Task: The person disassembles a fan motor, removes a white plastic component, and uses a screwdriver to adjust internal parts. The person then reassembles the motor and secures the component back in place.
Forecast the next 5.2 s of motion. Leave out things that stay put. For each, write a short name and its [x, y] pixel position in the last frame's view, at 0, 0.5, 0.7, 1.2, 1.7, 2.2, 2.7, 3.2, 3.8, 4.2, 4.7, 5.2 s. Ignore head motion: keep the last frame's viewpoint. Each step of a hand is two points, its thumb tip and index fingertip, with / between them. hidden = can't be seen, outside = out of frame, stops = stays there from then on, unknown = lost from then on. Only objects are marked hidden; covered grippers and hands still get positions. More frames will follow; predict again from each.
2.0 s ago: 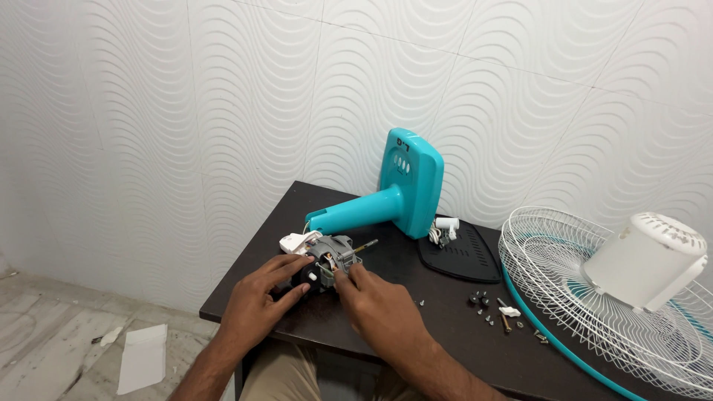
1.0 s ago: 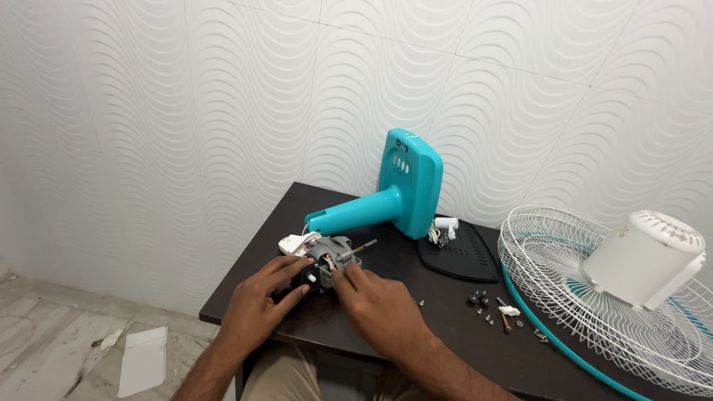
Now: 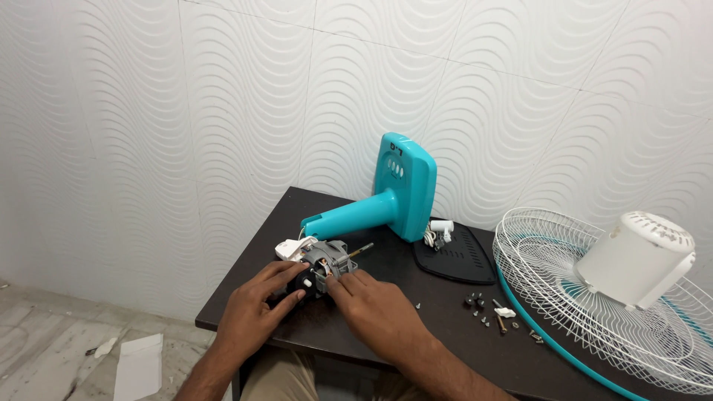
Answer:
green-handled screwdriver: [328, 282] [338, 290] [339, 291] [329, 283] [334, 286] [335, 284] [327, 282] [338, 285] [328, 282] stops
right hand: [345, 303]/[333, 280] [330, 298]/[334, 280] [335, 299]/[338, 283] [337, 304]/[332, 284] [339, 297]/[334, 277] [337, 288]/[332, 282] [339, 302]/[334, 281] [336, 284]/[331, 279] [337, 301]/[333, 279] [332, 286]/[329, 287] stops

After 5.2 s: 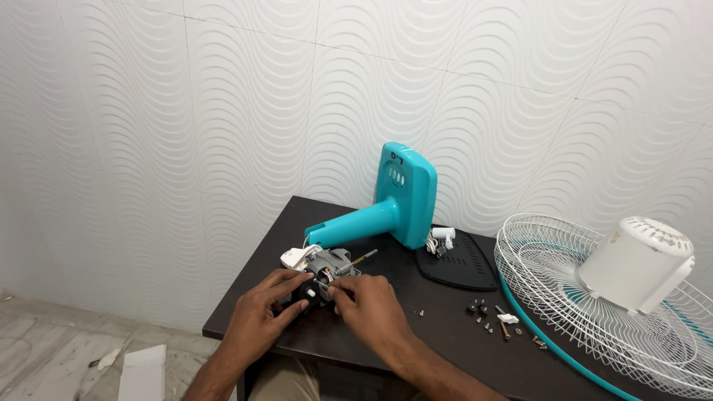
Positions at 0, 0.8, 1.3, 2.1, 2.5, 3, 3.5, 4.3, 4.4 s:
green-handled screwdriver: [332, 291] [329, 289] [330, 289] [329, 288] [332, 291] [345, 300] [330, 288] [334, 294] [334, 295]

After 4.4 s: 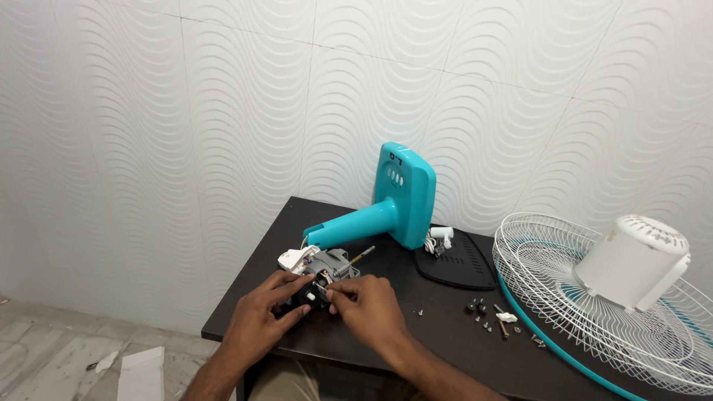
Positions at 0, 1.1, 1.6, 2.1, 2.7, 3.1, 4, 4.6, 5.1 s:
right hand: [333, 294]/[328, 289] [334, 307]/[331, 290] [331, 293]/[331, 295] [343, 307]/[332, 285] [331, 292]/[335, 291] [346, 303]/[336, 280] [334, 296]/[339, 286] stops

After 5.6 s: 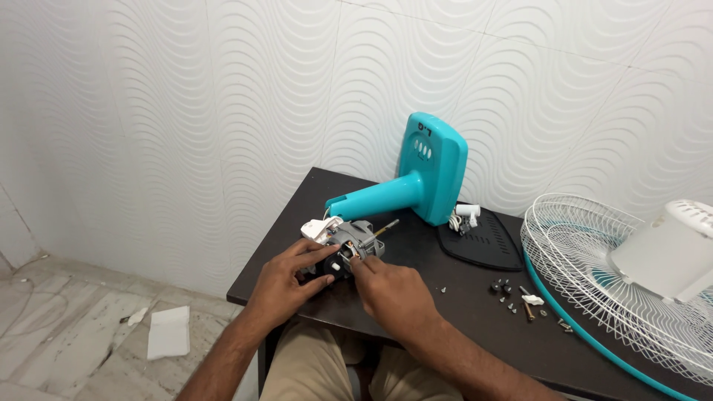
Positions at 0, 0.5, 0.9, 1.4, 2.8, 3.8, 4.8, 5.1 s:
green-handled screwdriver: [351, 262] [349, 263] [349, 262] [351, 263] [351, 263] [352, 261] [416, 284] [413, 288]
left hand: [332, 284]/[338, 246] [332, 283]/[337, 246] [332, 283]/[338, 244] [333, 284]/[340, 246] [334, 283]/[340, 244] [332, 282]/[339, 245] [336, 291]/[339, 234] [335, 295]/[335, 230]
right hand: [361, 282]/[356, 263] [352, 266]/[353, 267] [364, 282]/[356, 261] [355, 259]/[355, 264] [353, 261]/[353, 272] [352, 261]/[356, 264] [410, 286]/[413, 276] [411, 295]/[412, 284]

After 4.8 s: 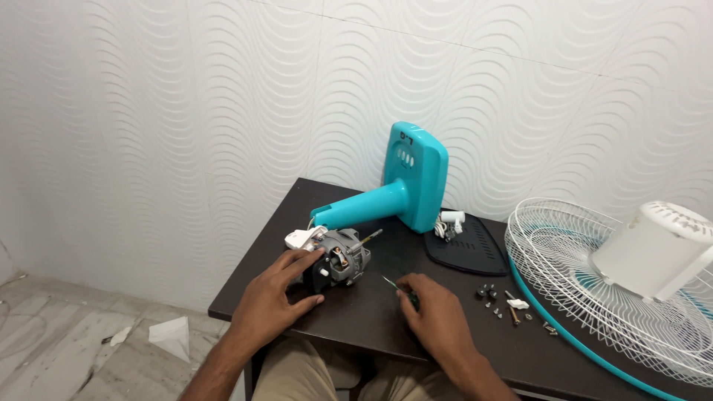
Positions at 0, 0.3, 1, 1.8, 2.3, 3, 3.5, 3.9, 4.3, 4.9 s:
left hand: [325, 302]/[327, 244] [324, 305]/[322, 240] [328, 295]/[325, 244] [324, 295]/[316, 242] [316, 295]/[317, 242] [316, 291]/[311, 245] [313, 286]/[314, 244] [313, 282]/[314, 245] [311, 283]/[313, 245] [316, 289]/[314, 250]
right hand: [400, 294]/[402, 284] [401, 303]/[402, 291] [404, 295]/[408, 286] [427, 288]/[429, 282] [339, 293]/[334, 282] [322, 286]/[325, 281] [318, 287]/[325, 283] [318, 288]/[327, 287] [330, 286]/[333, 276] [333, 286]/[331, 270]

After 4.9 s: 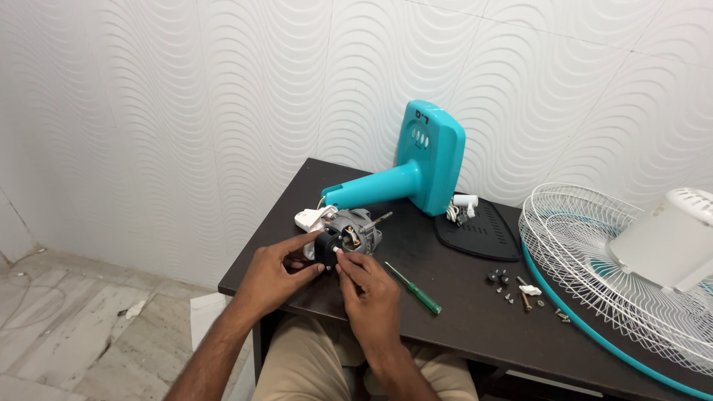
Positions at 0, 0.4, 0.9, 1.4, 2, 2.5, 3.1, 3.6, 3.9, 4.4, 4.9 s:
green-handled screwdriver: [414, 290] [410, 285] [405, 280] [368, 289] [361, 291] [356, 287] [351, 286] [347, 287] [354, 289] [346, 283] [352, 291]
right hand: [340, 268]/[338, 251] [376, 272]/[379, 257] [403, 285]/[408, 279] [369, 292]/[359, 274] [357, 303]/[352, 277] [357, 297]/[349, 275] [356, 299]/[346, 275] [350, 286]/[347, 278] [347, 294]/[345, 274] [351, 295]/[344, 274] [343, 293]/[351, 284]

